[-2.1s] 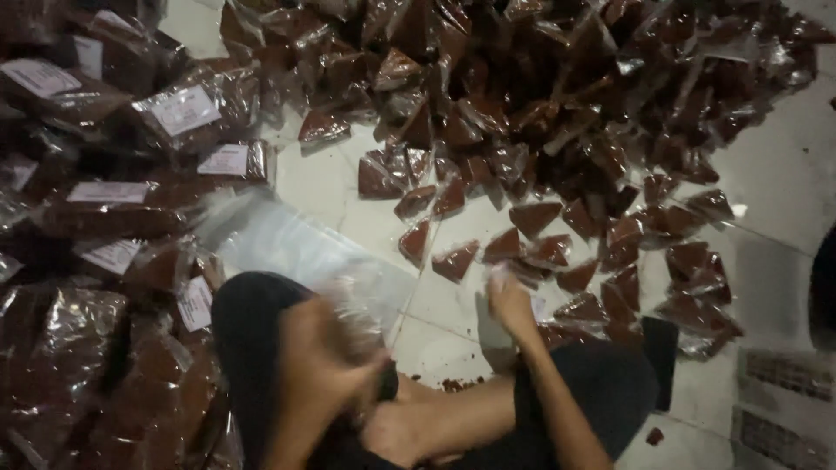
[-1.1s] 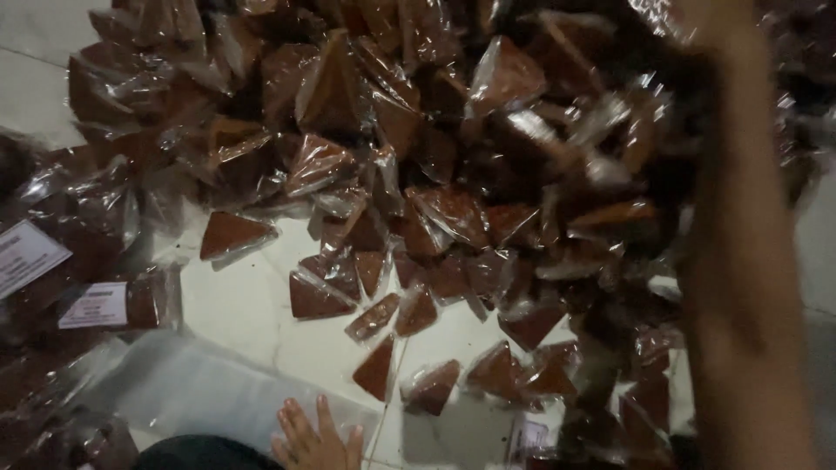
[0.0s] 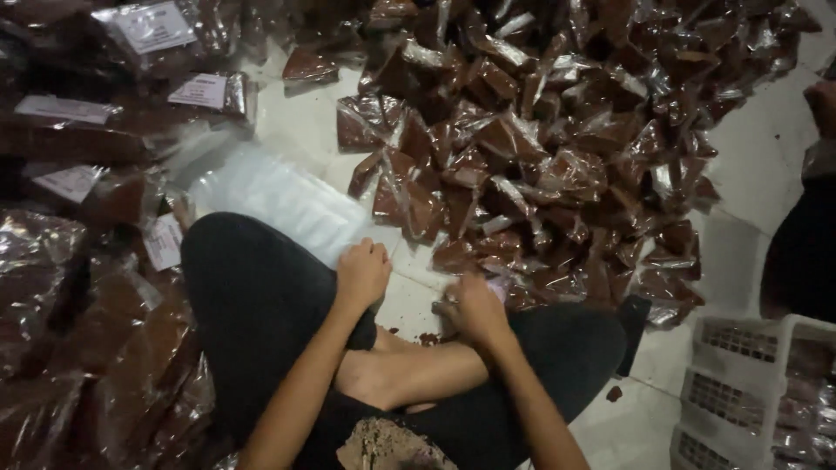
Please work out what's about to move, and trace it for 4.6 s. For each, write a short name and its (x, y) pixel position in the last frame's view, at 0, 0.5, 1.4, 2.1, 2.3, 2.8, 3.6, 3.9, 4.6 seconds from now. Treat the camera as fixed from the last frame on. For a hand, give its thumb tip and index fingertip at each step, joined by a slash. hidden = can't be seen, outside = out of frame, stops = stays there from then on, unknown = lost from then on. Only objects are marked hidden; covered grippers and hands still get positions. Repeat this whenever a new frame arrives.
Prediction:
clear plastic bag for brown wedges: (287, 206) (287, 206) (299, 210) (300, 202) (301, 208) (295, 203) (314, 216) (325, 230) (378, 253)
wrapped brown wedge: hidden (442, 252) (421, 265) (436, 261) (439, 262) (443, 258) (412, 261) (385, 255) (393, 264)
wrapped brown wedge: hidden hidden hidden hidden hidden hidden (429, 222) (429, 222) (452, 204)
left hand: (388, 263)/(380, 262) (414, 226)/(406, 199) (394, 269)/(380, 254) (397, 249)/(391, 245) (422, 274)/(404, 259) (392, 257)/(383, 264) (394, 282)/(393, 281) (407, 282)/(398, 280) (390, 208)/(374, 191)
right hand: (440, 307)/(450, 299) (455, 261)/(455, 251) (422, 288)/(425, 239) (427, 278)/(443, 242) (429, 281)/(448, 242) (423, 269)/(455, 244) (409, 268)/(415, 259) (397, 273)/(396, 267) (436, 214)/(467, 200)

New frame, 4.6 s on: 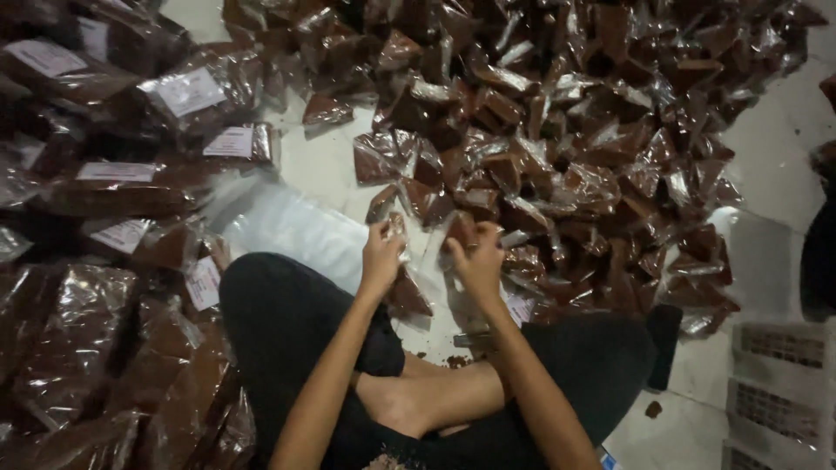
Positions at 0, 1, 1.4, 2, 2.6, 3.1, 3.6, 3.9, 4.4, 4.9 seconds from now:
clear plastic bag for brown wedges: (392, 285) (402, 296) (387, 268) (391, 266) (394, 263) (400, 280) (393, 277) (381, 278) (368, 276) (360, 274)
wrapped brown wedge: (408, 295) (393, 287) (374, 253) (380, 253) hidden hidden hidden hidden hidden hidden
wrapped brown wedge: (461, 232) (427, 305) (390, 256) (397, 265) hidden hidden hidden hidden hidden hidden
wrapped brown wedge: hidden hidden hidden (526, 264) (453, 277) (422, 319) (403, 276) (390, 283) hidden hidden
wrapped brown wedge: hidden hidden hidden hidden hidden (487, 308) (487, 308) (487, 308) (487, 308) (464, 297)
left hand: (401, 240)/(386, 224) (428, 331)/(425, 282) (392, 274)/(392, 269) (471, 243)/(479, 210) (432, 308)/(418, 260) (414, 308)/(407, 307) (428, 307)/(431, 298) (429, 315)/(428, 300) (406, 297)/(394, 257) (454, 234)/(434, 232)
right hand: (447, 243)/(477, 227) (440, 316)/(436, 290) (421, 309)/(418, 299) (510, 279)/(517, 252) (441, 287)/(471, 260) (419, 322)/(418, 304) (432, 290)/(417, 292) (421, 316)/(421, 287) (406, 318)/(416, 308) (465, 316)/(457, 292)

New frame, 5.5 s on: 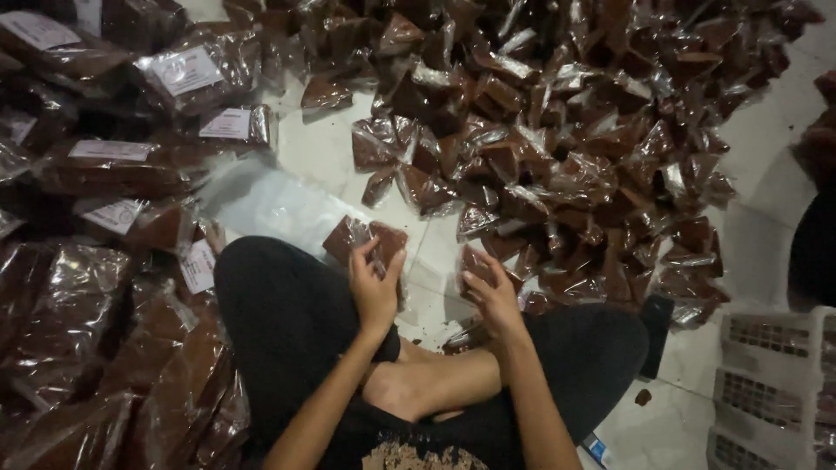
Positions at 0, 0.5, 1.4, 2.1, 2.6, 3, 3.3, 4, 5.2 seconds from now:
clear plastic bag for brown wedges: (363, 253) (378, 257) (382, 244) (389, 245) (387, 246) (390, 249) (391, 251) (401, 252) (361, 234)
white paper label: hidden hidden hidden hidden hidden (514, 289) (517, 299) (431, 263) (381, 249)
wrapped brown wedge: (474, 266) (456, 267) (420, 267) hidden hidden hidden hidden hidden hidden
left hand: (405, 253)/(379, 239) (439, 305)/(413, 260) (435, 295)/(436, 265) (425, 261)/(410, 229) (430, 266)/(414, 235) (433, 269)/(418, 236) (433, 269)/(419, 237) (386, 228)/(363, 208) (431, 242)/(431, 227)
right hand: (461, 274)/(473, 249) (459, 289)/(469, 251) (440, 280)/(449, 241) (453, 261)/(438, 263) (489, 287)/(501, 277) (522, 295)/(513, 284) (526, 294)/(524, 289) (448, 281)/(450, 275) (486, 237)/(484, 232)

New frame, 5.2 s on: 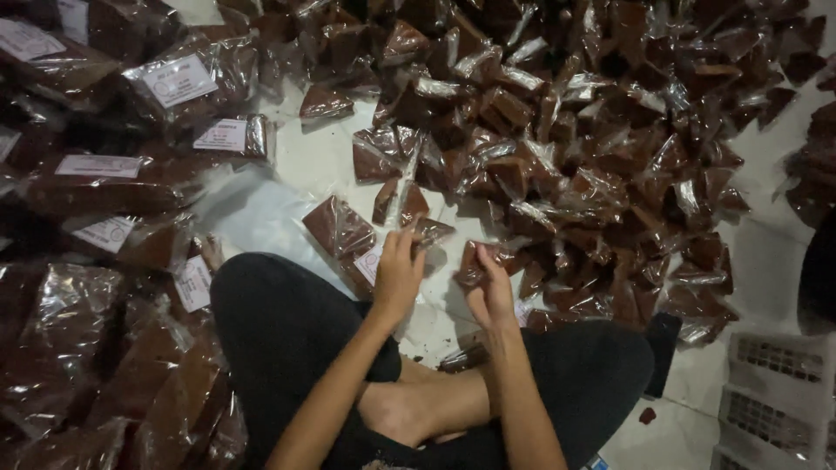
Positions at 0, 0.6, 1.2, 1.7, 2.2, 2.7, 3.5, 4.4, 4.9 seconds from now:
small metal stapler: (462, 358) (462, 358) (462, 358) (462, 358) (462, 358) (462, 358) hidden hidden (509, 297)
clear plastic bag for brown wedges: (350, 248) (363, 239) (386, 244) (384, 257) (465, 319) (474, 323) (462, 361) (451, 359) (459, 345)
white paper label: (371, 264) (381, 250) (402, 250) (402, 259) hidden hidden hidden hidden hidden
wrapped brown wedge: (473, 264) (439, 316) (431, 280) hidden hidden hidden hidden hidden hidden
left hand: (423, 255)/(423, 241) (404, 302)/(402, 300) (439, 310)/(435, 306) (436, 328)/(437, 300) (481, 342)/(483, 304) (479, 320)/(469, 320) (474, 343)/(467, 343) (473, 342)/(446, 341) (467, 323)/(464, 325)
right hand: (480, 251)/(478, 245) (440, 332)/(427, 303) (438, 285)/(433, 291) (452, 282)/(432, 295) (535, 315)/(580, 272) (540, 317)/(536, 322) (462, 362)/(466, 342) (463, 349)/(470, 320) (531, 260)/(511, 273)

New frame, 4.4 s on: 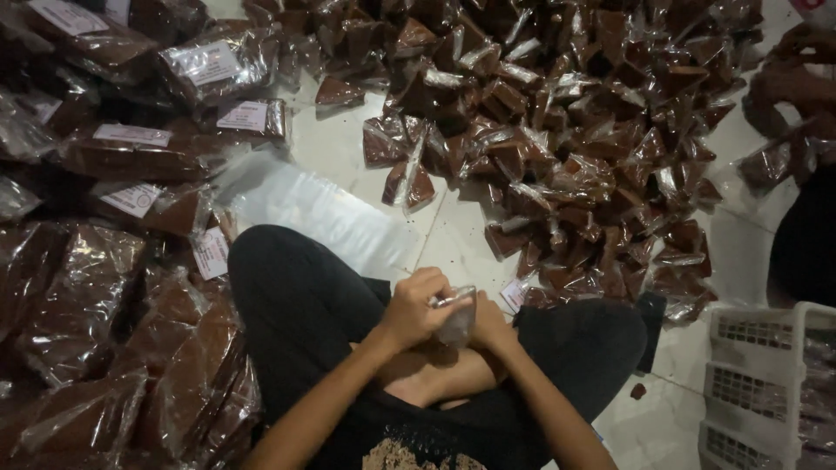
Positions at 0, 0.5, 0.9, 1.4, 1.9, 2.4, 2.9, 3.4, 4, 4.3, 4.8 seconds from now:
small metal stapler: hidden (506, 263) (508, 271) (504, 271) (480, 268) hidden hidden hidden hidden hidden hidden
clear plastic bag for brown wedges: (452, 317) (459, 303) (456, 304) (445, 304) (121, 129) hidden hidden hidden hidden hidden hidden
wrapped brown wedge: hidden hidden hidden hidden hidden hidden hidden (471, 271) (458, 259) (487, 253) (453, 251)
left hand: (472, 303)/(446, 302) (467, 284)/(464, 287) (477, 293)/(470, 292) (484, 297)/(480, 295) (33, 163)/(1, 170) (396, 279)/(387, 241) (407, 266)/(405, 257) (413, 274)/(408, 272) (443, 221)/(441, 215) (449, 219)/(435, 210) (420, 292)/(413, 276)
right hand: (460, 326)/(467, 301) (526, 231)/(508, 243) (503, 268)/(471, 275) (515, 254)/(485, 277) (471, 268)/(484, 273) (461, 299)/(487, 287) (346, 159)/(351, 133) (478, 255)/(484, 235) (448, 271)/(455, 250) (489, 254)/(504, 244) (435, 259)/(470, 223)

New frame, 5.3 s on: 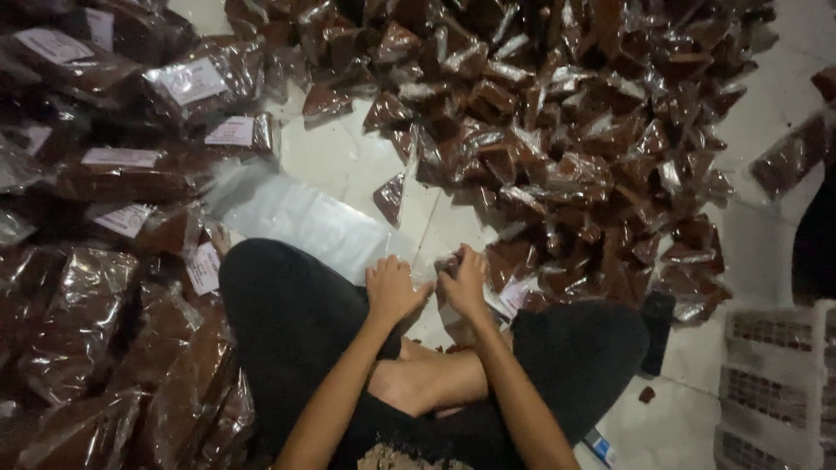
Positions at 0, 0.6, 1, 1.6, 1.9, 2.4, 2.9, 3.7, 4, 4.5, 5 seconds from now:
clear plastic bag for brown wedges: (316, 225) (336, 233) (363, 250) (372, 241) (378, 253) (395, 263) (400, 262) (418, 254) stops
wrapped brown wedge: (451, 265) (434, 272) (389, 260) (390, 247) (386, 255) (386, 252) (387, 250) (405, 241) stops
wrapped brown wedge: (391, 198) (391, 198) (391, 198) (445, 255) (459, 267) (435, 272) (407, 251) (427, 253) stops
wrapped brown wedge: hidden hidden hidden hidden hidden hidden hidden hidden hidden (532, 254) (473, 249)
left hand: (428, 284)/(407, 274) (411, 290)/(408, 286) (434, 289)/(416, 285) (435, 264)/(465, 235) (427, 287)/(410, 247) (453, 303)/(429, 249) (421, 276)/(420, 247) (498, 256)/(499, 234) (496, 244)/(489, 224) (518, 267)/(521, 240) (472, 245)/(464, 242)
right hand: (441, 276)/(461, 245) (444, 272)/(439, 273) (481, 279)/(481, 271) (448, 249)/(452, 233) (466, 284)/(466, 254) (430, 282)/(449, 265) (430, 279)/(427, 261) (509, 278)/(511, 250) (482, 284)/(495, 266) (540, 276)/(571, 275) (499, 270)/(499, 253)

